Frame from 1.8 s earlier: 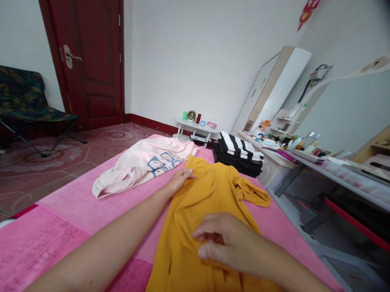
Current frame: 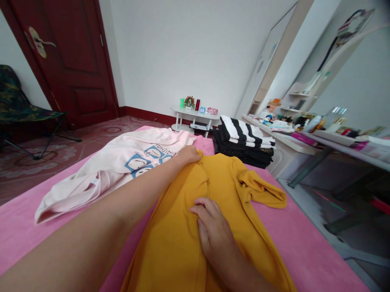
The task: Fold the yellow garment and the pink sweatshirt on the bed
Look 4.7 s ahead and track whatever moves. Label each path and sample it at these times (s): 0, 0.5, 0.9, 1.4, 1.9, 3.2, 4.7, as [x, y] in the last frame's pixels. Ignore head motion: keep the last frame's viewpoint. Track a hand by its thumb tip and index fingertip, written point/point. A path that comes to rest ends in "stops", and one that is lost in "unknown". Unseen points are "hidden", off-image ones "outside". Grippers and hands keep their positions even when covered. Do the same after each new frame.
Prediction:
yellow garment: [204, 219] [200, 220] [196, 218] [199, 226] [198, 263] [199, 243] [215, 239]
left hand: [200, 155]/[199, 154] [193, 155]/[193, 150] [196, 158]/[198, 151] [200, 162]/[202, 151] [173, 209]/[185, 185] [181, 223]/[182, 195] [206, 210]/[213, 201]
right hand: [205, 225]/[190, 217] [213, 214]/[207, 214] [213, 221]/[207, 216] [205, 207]/[201, 196] [207, 232]/[197, 214] [197, 221]/[193, 204] [274, 172]/[281, 184]

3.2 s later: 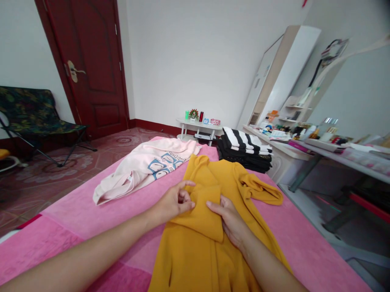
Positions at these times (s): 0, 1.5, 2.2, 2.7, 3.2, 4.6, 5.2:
yellow garment: [210, 219] [221, 225] [211, 233] [215, 231] [201, 214] [205, 213] [200, 208]
left hand: [197, 205]/[195, 188] [214, 201]/[218, 195] [195, 185]/[198, 170] [201, 148]/[203, 147] [194, 160]/[198, 158] [205, 175]/[206, 176] [175, 162]/[171, 163]
right hand: [209, 201]/[204, 193] [266, 172]/[271, 181] [280, 277]/[268, 244] [270, 251]/[249, 235] unknown

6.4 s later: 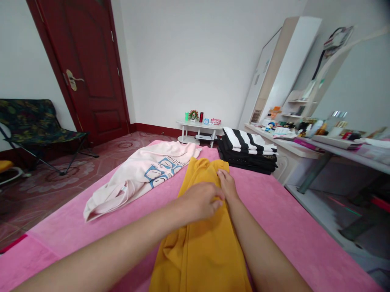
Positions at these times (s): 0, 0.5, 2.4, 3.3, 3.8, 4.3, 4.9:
yellow garment: [204, 231] [203, 238] [209, 205] [208, 210] [208, 201] [217, 173] [215, 181]
left hand: [219, 206]/[225, 203] [216, 201]/[214, 184] [194, 177]/[193, 177] [213, 188]/[209, 179] [199, 173]/[190, 158] [195, 174]/[203, 167] [199, 199]/[211, 186]
right hand: [220, 171]/[217, 170] [214, 178]/[211, 172] [226, 183]/[224, 179] [212, 188]/[209, 179] [222, 177]/[230, 168] [241, 185]/[236, 176] [237, 204]/[231, 189]

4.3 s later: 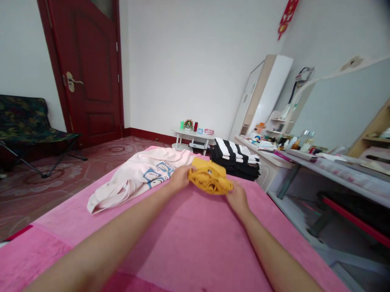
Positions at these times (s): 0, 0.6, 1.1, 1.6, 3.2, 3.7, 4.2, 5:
yellow garment: [209, 176] [207, 183] [205, 183] [206, 183] [202, 178] [212, 188] [220, 197] [233, 147]
left hand: [190, 177]/[197, 171] [193, 198]/[203, 187] [199, 197]/[205, 191] [195, 193]/[199, 189] [198, 199]/[205, 195] [192, 193]/[200, 192] [188, 189]/[190, 185] [192, 184]/[192, 182]
right hand: [228, 187]/[224, 179] [225, 203]/[220, 190] [224, 200]/[219, 194] [220, 200]/[218, 197] unknown

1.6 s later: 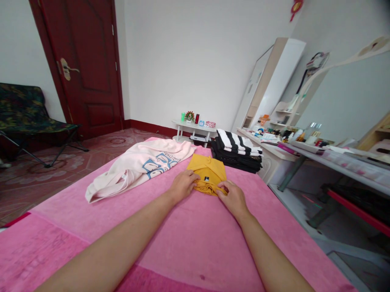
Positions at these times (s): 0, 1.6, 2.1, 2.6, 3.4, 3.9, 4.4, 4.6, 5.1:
yellow garment: [207, 174] [203, 168] [213, 179] [221, 188] [236, 138] [237, 136] [240, 140] stops
left hand: [195, 183]/[200, 180] [198, 189]/[206, 185] [192, 183]/[201, 182] [189, 179]/[190, 175] [193, 174]/[193, 173] [193, 174]/[193, 173] [196, 180]/[193, 175] [197, 187]/[195, 178] [182, 199]/[186, 184]

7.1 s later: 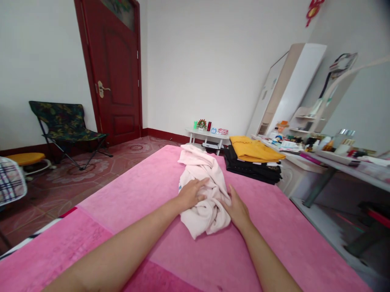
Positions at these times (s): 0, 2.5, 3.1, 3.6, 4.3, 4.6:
pale pink printed sweatshirt: [204, 191] [189, 191] [206, 192] [218, 193] [218, 189] [220, 187]
right hand: [220, 198]/[228, 185] [218, 191]/[213, 185] unknown

